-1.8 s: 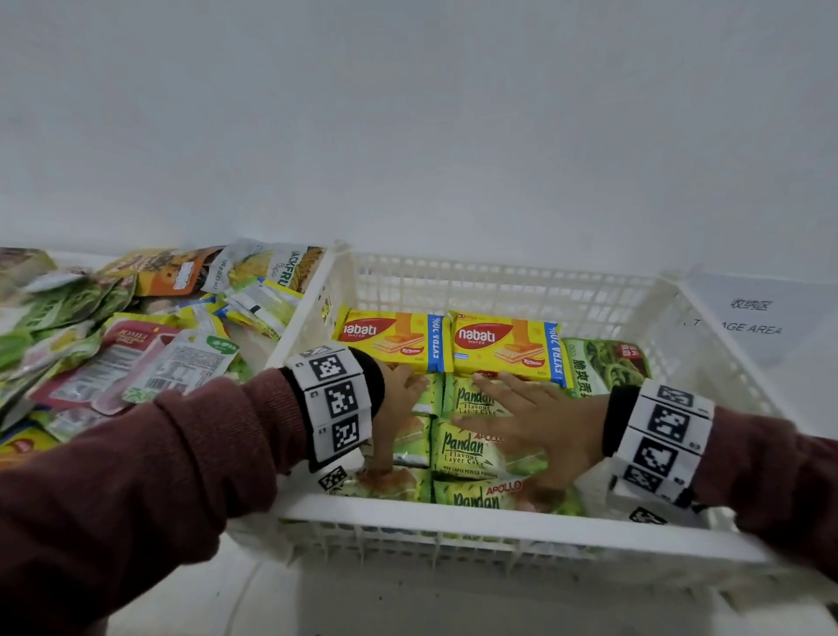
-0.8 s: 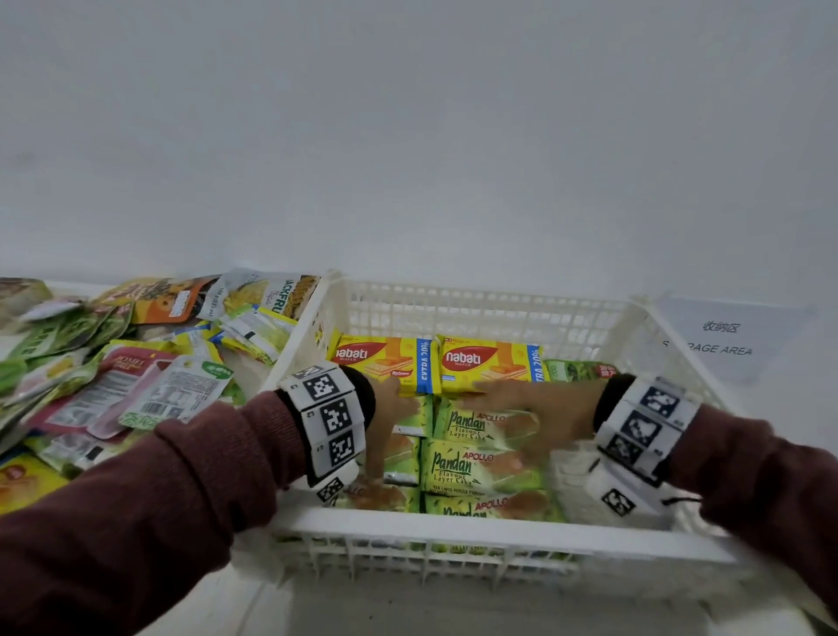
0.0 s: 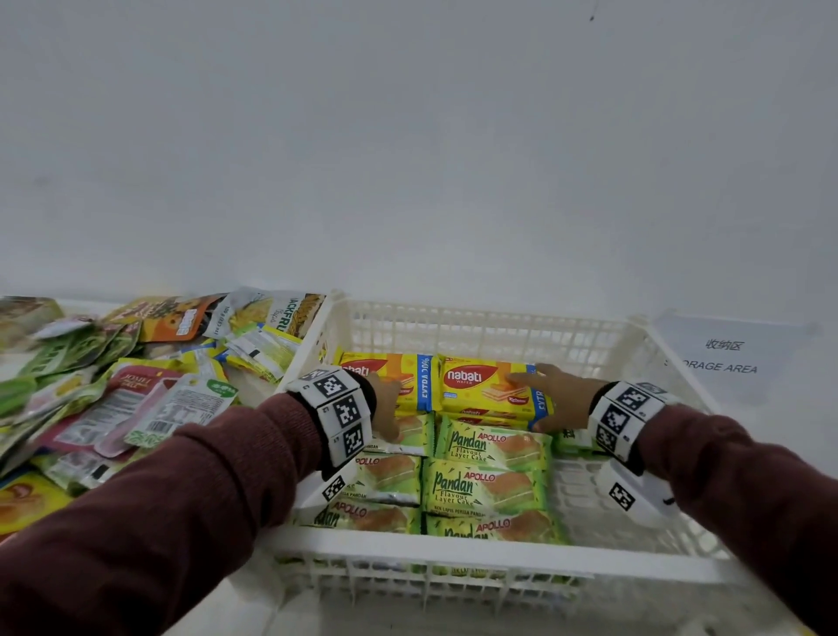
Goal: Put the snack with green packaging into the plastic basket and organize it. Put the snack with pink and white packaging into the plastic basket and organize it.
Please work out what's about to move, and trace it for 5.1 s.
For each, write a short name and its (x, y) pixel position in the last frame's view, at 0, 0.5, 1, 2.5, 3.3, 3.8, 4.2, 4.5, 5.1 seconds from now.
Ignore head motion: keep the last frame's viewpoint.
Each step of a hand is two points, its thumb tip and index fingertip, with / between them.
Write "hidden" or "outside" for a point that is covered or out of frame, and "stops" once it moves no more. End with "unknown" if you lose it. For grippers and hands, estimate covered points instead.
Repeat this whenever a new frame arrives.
yellow Nabati wafer pack: hidden hidden hidden hidden (107, 423) (111, 391) (100, 371) (58, 357) outside
red choco ball pouch: (111, 407) (111, 407) (111, 407) (88, 415) (149, 385) (175, 384) (179, 366) (180, 341) (154, 206)
green and white seaweed pouch: (183, 412) (183, 412) (183, 412) hidden hidden hidden hidden hidden (152, 308)
left hand: (400, 432)/(396, 379) (391, 428)/(378, 388) (406, 400)/(386, 361) outside/(26, 388) (69, 449)/(112, 392) (104, 448)/(133, 393) (88, 409)/(107, 374) (32, 373)/(47, 344) outside
right hand: (528, 428)/(507, 368) (519, 417)/(500, 366) (517, 409)/(509, 349) (81, 448)/(122, 369) (173, 406)/(162, 375) (181, 404)/(172, 368) (178, 395)/(169, 361) (181, 376)/(166, 354) (158, 265)/(130, 260)

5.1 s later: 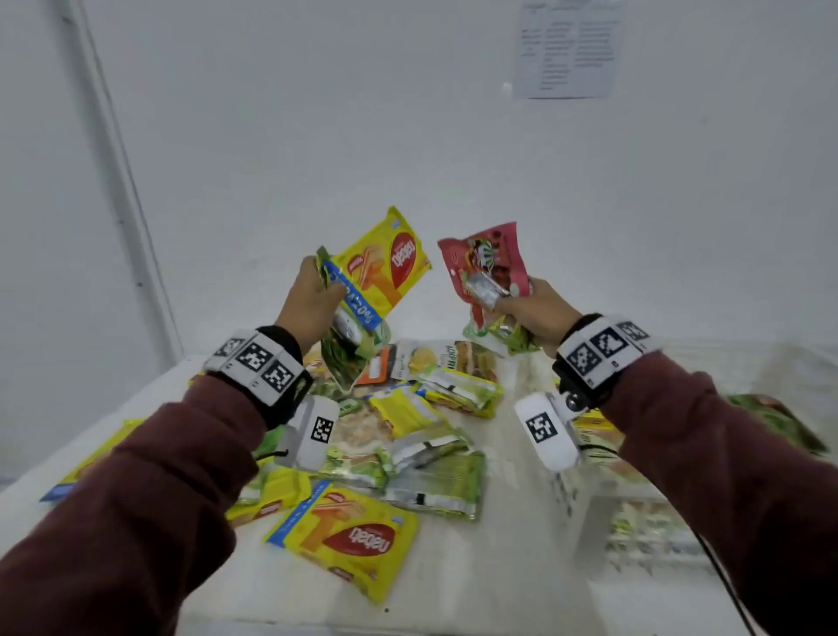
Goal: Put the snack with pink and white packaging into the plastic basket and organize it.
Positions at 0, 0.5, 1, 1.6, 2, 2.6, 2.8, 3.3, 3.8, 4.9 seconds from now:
yellow Nabati wafer pack: (380, 266) (647, 316) (672, 398) (638, 415) (637, 409) outside outside outside stops
red choco ball pouch: (484, 266) (698, 312) (634, 438) (625, 476) stops
green and white seaweed pouch: (501, 334) (797, 363) (701, 449) (737, 473) stops
green and white seaweed pouch: (348, 348) (672, 358) (699, 445) (695, 437) stops
left hand: (341, 285)/(338, 275) (610, 307)/(611, 305) (639, 388)/(615, 351) (646, 400)/(615, 375) (635, 396)/(627, 350) (825, 411)/(806, 412) (815, 448)/(786, 451) (821, 479)/(768, 451) (766, 372)/(729, 355) (600, 411)/(600, 409)
right hand: (491, 306)/(494, 301) (761, 350)/(762, 345) (760, 455)/(685, 403) (714, 379)/(681, 358) outside/(820, 343) outside outside outside (837, 363)/(808, 346) (672, 447)/(659, 436)

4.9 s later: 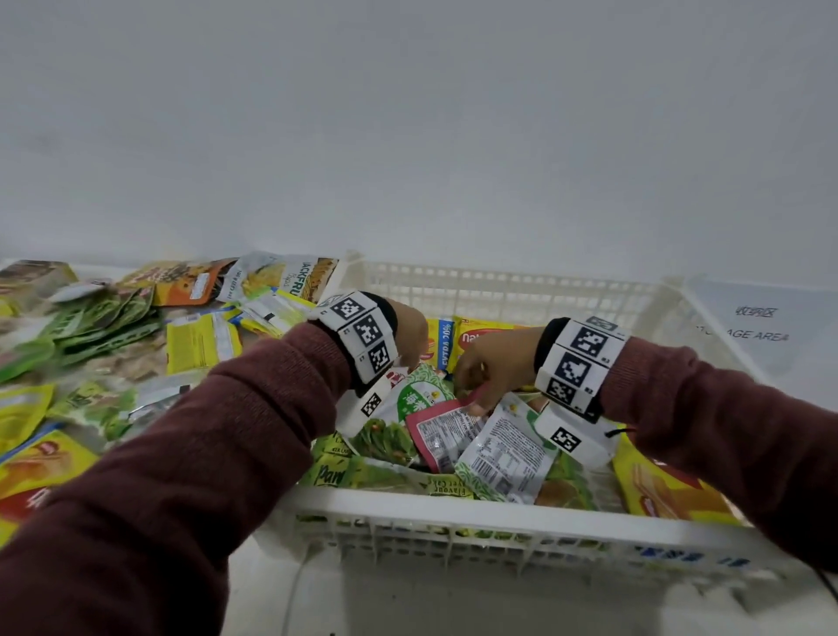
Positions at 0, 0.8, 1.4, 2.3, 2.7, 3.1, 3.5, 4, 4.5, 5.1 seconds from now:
red choco ball pouch: (443, 433) (443, 433) (443, 433) (443, 433) (443, 433) (443, 433) (443, 433) (443, 433) (461, 413) (607, 312)
green and white seaweed pouch: (508, 452) (527, 420) (609, 355) (601, 384) stops
green and white seaweed pouch: (399, 417) (400, 425) (495, 324) (607, 286) (664, 354) (650, 390) (639, 385) stops
white and red Popo packet: (436, 381) (436, 381) (436, 381) (436, 381) (436, 381) (436, 381) (436, 381) (436, 381) (415, 372) (481, 325)
left hand: (404, 360)/(411, 356) (416, 382)/(420, 374) (464, 278)/(479, 267) (563, 241)/(580, 226) (623, 310)/(644, 304) (642, 374)/(630, 351) (621, 288)/(608, 275) (407, 378)/(417, 349) (411, 370)/(412, 336) (487, 304)/(479, 281)
right hand: (462, 410)/(465, 393) (529, 356)/(545, 367) (613, 328)/(591, 304) (635, 300)/(627, 295) (726, 349)/(749, 334) (724, 365)/(732, 350) (705, 325)/(707, 298) (492, 384)/(466, 365) (501, 391)/(486, 377) (632, 295)/(601, 304)

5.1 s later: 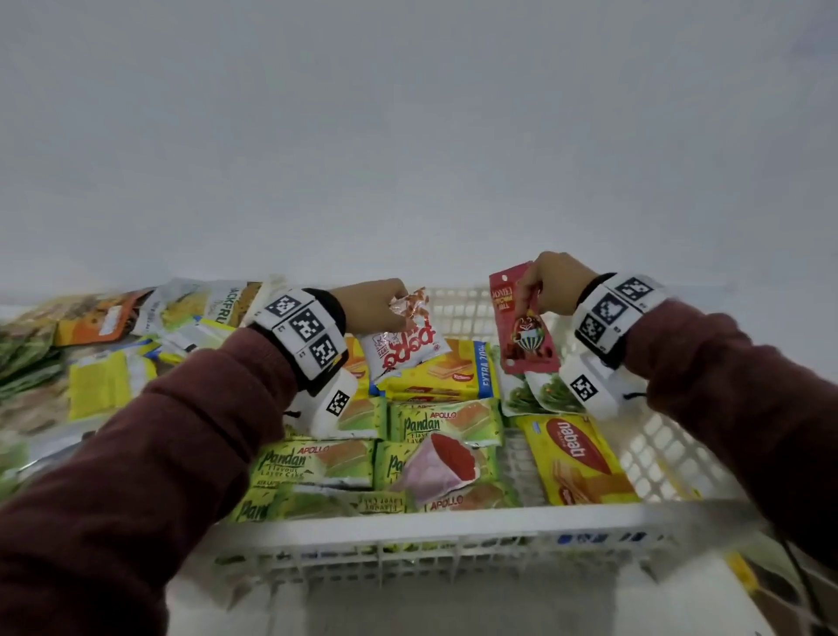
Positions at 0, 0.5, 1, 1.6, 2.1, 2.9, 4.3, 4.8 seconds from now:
red choco ball pouch: (524, 319) (532, 352) (538, 381) (533, 361) stops
white and red Popo packet: (403, 341) (401, 349) (498, 335) (541, 469) (520, 471) stops
pink cone-shaped snack packet: (437, 468) (437, 468) (437, 468) (437, 468) (437, 468) (429, 469) (562, 418) hidden
green Pandan cake pack: (340, 502) (340, 502) (340, 502) (340, 502) (340, 502) (340, 502) (467, 433) (431, 420)
left hand: (410, 319)/(403, 298) (399, 329)/(400, 317) (489, 330)/(497, 284) (528, 482)/(514, 439) (465, 365)/(451, 352) (365, 439)/(369, 419) (440, 425)/(435, 368) (368, 356)/(344, 329)
right hand: (541, 302)/(515, 312) (543, 337)/(541, 324) (552, 360)/(555, 348) (612, 340)/(621, 321) (544, 351)/(525, 325) (451, 474)/(435, 440) (535, 399)/(538, 393) (459, 443)/(436, 400)

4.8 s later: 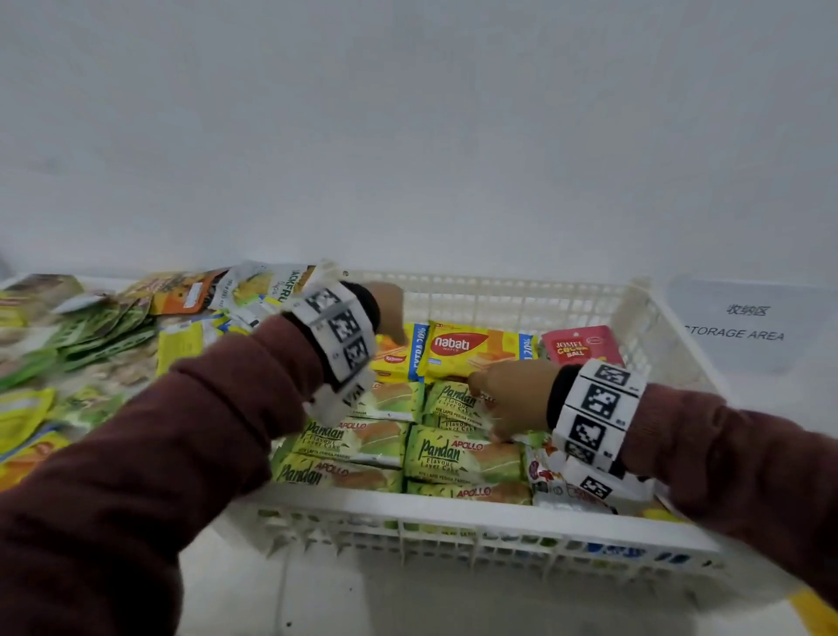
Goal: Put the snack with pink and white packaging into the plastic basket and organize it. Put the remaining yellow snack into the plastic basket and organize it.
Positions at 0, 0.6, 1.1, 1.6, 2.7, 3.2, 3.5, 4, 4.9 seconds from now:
green Pandan cake pack: hidden hidden (394, 380) (401, 402) (398, 400) (341, 415) (273, 434) hidden hidden
yellow Nabati wafer pack: (29, 456) (29, 456) (29, 456) (29, 456) (29, 456) (29, 456) (29, 456) (29, 456) (85, 477)
left hand: (407, 341)/(387, 314) (336, 295)/(338, 292) (373, 359)/(375, 346) (392, 420)/(407, 370) (391, 420)/(406, 366) (428, 342)/(421, 303) (341, 249)/(343, 213) outside (60, 440)/(31, 397)
right hand: (492, 435)/(472, 390) (497, 433)/(466, 390) (500, 428)/(463, 387) (481, 426)/(451, 384) (468, 421)/(440, 379) (443, 353)/(435, 329) (313, 345)/(344, 312) (73, 330)/(100, 313) (156, 368)/(215, 332)

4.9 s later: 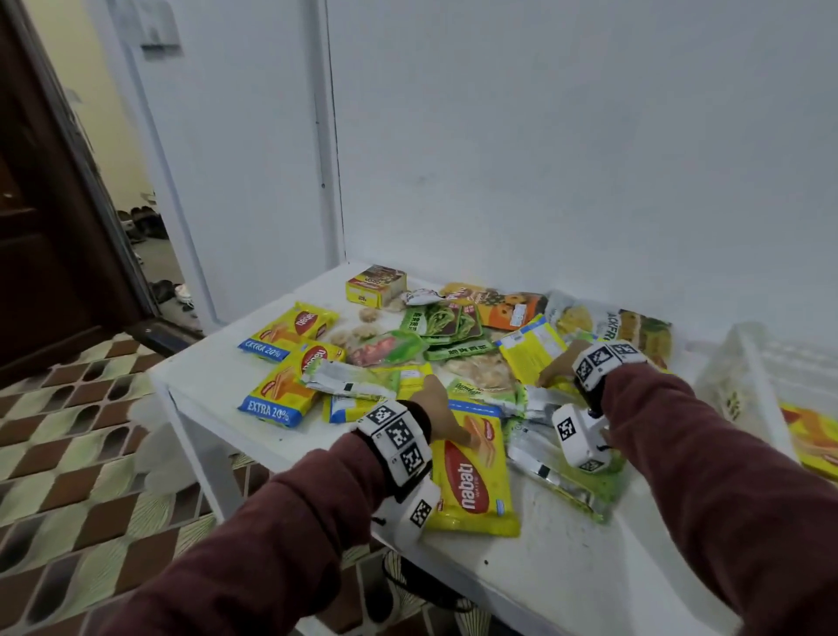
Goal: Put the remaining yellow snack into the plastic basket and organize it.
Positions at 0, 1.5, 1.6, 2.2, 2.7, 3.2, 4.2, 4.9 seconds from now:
yellow Nabati wafer pack: (471, 469) (324, 387) (335, 382) (373, 320) (407, 324) (407, 341) (819, 324) outside
yellow Nabati wafer pack: (380, 397) (425, 414) (430, 412) (494, 353) (526, 367) (513, 372) outside outside
left hand: (474, 432)/(430, 380) (333, 344)/(322, 363) (342, 336)/(336, 355) (377, 277)/(376, 289) (413, 284)/(410, 295) (414, 303)/(412, 309) outside outside
right hand: (531, 384)/(567, 361) (397, 406)/(414, 390) (406, 403)/(417, 393) (474, 351)/(492, 334) (497, 359)/(522, 346) (494, 370)/(511, 341) outside outside

